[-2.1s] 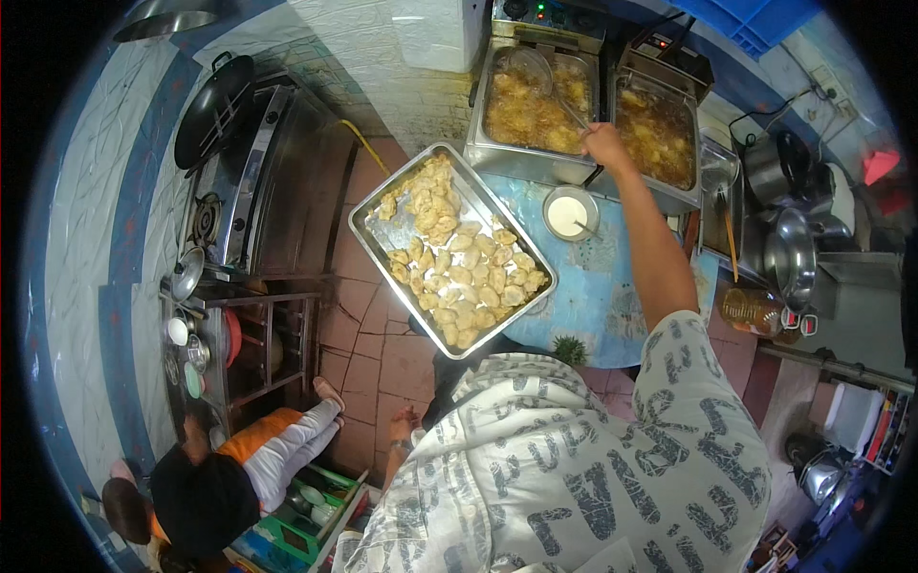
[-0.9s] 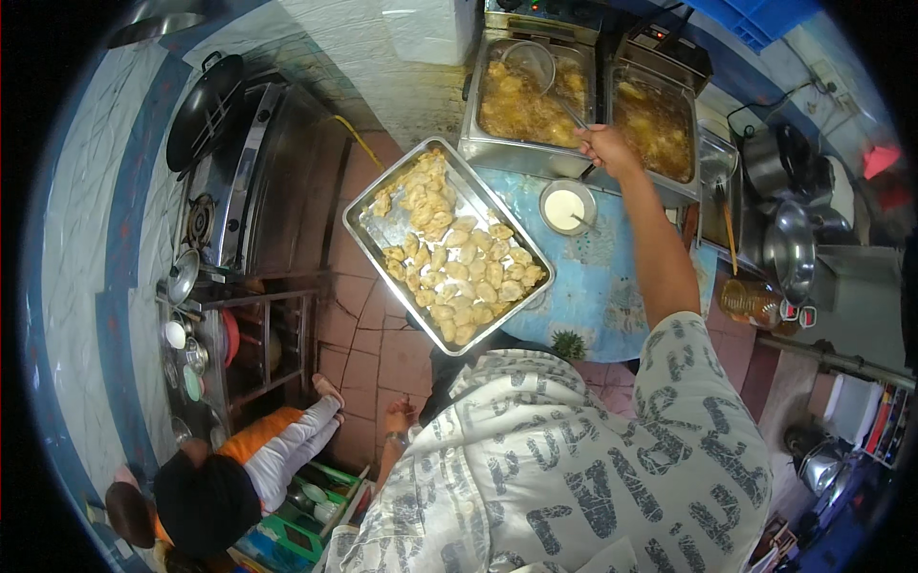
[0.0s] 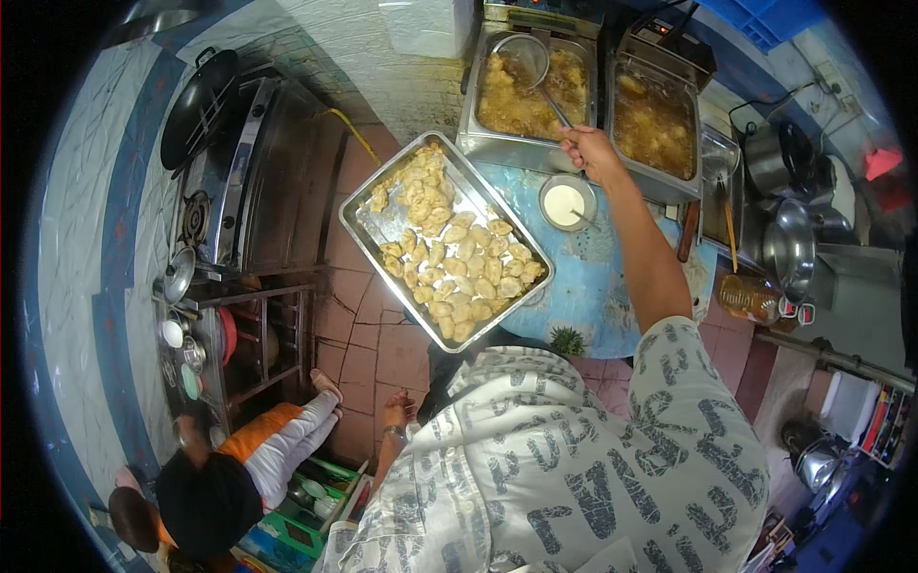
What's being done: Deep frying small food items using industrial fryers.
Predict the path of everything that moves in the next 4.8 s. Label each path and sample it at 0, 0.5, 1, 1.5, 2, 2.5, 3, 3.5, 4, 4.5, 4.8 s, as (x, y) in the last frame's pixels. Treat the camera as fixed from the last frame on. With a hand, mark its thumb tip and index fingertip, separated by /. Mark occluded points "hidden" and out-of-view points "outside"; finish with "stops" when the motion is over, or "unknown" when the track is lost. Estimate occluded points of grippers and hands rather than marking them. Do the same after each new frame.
metal mesh skimmer: (538, 85) (545, 89) (561, 122) (562, 149) (554, 149) (546, 159) (552, 153) (550, 151) stops
golden fried food piece: (496, 64) (496, 74) (517, 98) (532, 120) (531, 118) (533, 120) (538, 112) (538, 112) (529, 113) stops
golden fried food piece: hidden (501, 62) (522, 82) (542, 107) (548, 105) (545, 111) (563, 118) (567, 112) (560, 111) stops
left hand: (403, 390)/(408, 394) (400, 387)/(406, 392) (416, 320)/(419, 316) (568, 188)/(576, 189) (549, 194)/(556, 189) (534, 199)/(543, 201) (538, 195)/(546, 194) (534, 193)/(545, 191) (525, 188)/(538, 190) stops
right hand: (566, 130)/(559, 132) (569, 132)/(559, 133) (581, 180)/(570, 178) (564, 212)/(556, 213) (596, 143)/(598, 140) (559, 122)/(546, 100) (567, 113)/(573, 111) (617, 125)/(617, 123) (587, 224)/(596, 229) (592, 229)/(593, 231) (597, 234)/(593, 239)

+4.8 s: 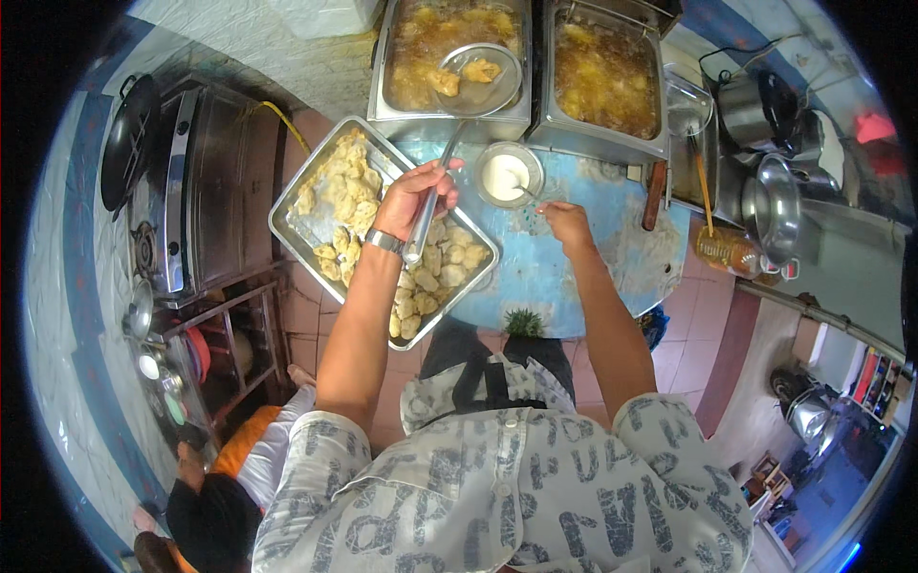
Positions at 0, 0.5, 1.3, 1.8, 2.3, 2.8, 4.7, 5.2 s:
small metal spoon: (528, 193) (524, 80) (515, 68) (509, 80) (509, 78) (508, 81) (530, 90) (491, 80)
golden fried food piece: (480, 70) (479, 73) (478, 72) (477, 76) (477, 77) (479, 78) (485, 65) (501, 67)
left hand: (443, 166)/(461, 165) (444, 163)/(463, 162) (444, 158)/(463, 157) (446, 160)/(462, 159) (448, 163)/(463, 159) (447, 164)/(462, 161) (448, 176)/(465, 174) (456, 178)/(472, 173)
right hand: (547, 206)/(544, 211) (554, 102)/(549, 108) (544, 82)/(545, 87) (538, 90)/(543, 96) (545, 94)/(546, 99) (543, 97)/(543, 99) (566, 119)/(566, 125) (519, 96)/(526, 103)

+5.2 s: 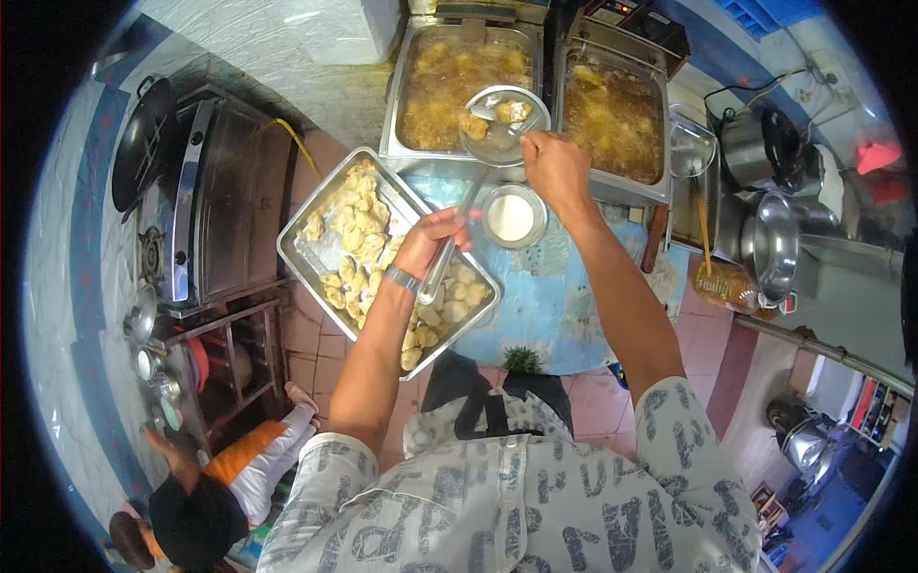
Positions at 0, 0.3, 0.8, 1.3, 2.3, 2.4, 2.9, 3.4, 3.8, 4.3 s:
metal mesh skimmer: (488, 166) (488, 167) (494, 172) (497, 176) (464, 161) stops
small metal spoon: (502, 126) (518, 112) (523, 103) (532, 89) (548, 223) (545, 197) (495, 107) (496, 100) (491, 108) (492, 110)
golden fried food piece: (473, 126) (479, 124) (498, 130) (501, 125) (460, 115) stops
golden fried food piece: (512, 112) (515, 116) (528, 123) (532, 126) (489, 109) stops
left hand: (464, 221)/(479, 216) (463, 221)/(478, 215) (461, 221)/(478, 219) (461, 224)/(478, 221) (441, 210)/(459, 210) stops
right hand: (528, 141)/(534, 149) (540, 124)/(543, 128) (554, 115)/(550, 113) (571, 105)/(569, 106) (570, 238)/(567, 242) (575, 218)/(568, 223) (519, 118)/(522, 119) stops

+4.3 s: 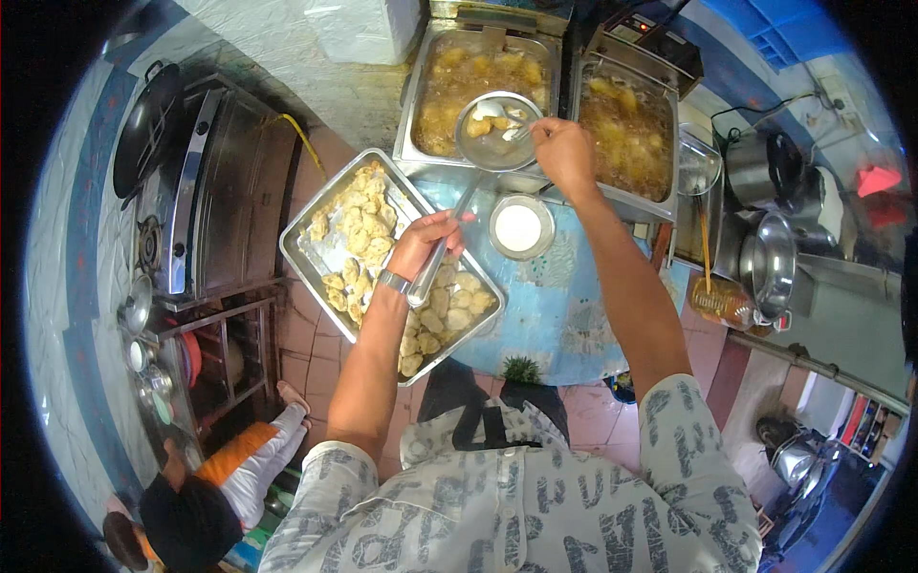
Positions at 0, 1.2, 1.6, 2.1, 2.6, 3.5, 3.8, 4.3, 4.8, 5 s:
metal mesh skimmer: (482, 170) (480, 172) (482, 167) (483, 166) (483, 166) (484, 168) (483, 167) (482, 154) (483, 116) (487, 107)
small metal spoon: (511, 119) (553, 238) (546, 131) (541, 116) (535, 120) (504, 119) (503, 111) (579, 171) (540, 236) (540, 236)
golden fried food piece: (479, 126) (476, 125) (478, 124) (477, 124) (478, 125) (480, 126) (479, 125) (472, 117) (462, 103) hidden
golden fried food piece: (506, 122) (506, 119) (504, 118) (502, 117) (504, 117) (507, 117) (505, 118) (495, 100) (465, 83) hidden
right hand: (544, 130)/(538, 130) (570, 252)/(566, 255) (576, 153)/(572, 158) (567, 135)/(565, 137) (558, 137)/(559, 141) (532, 129)/(534, 133) (532, 130)/(533, 133) (596, 209)/(595, 208) (553, 247)/(553, 250) (552, 249)/(554, 251)

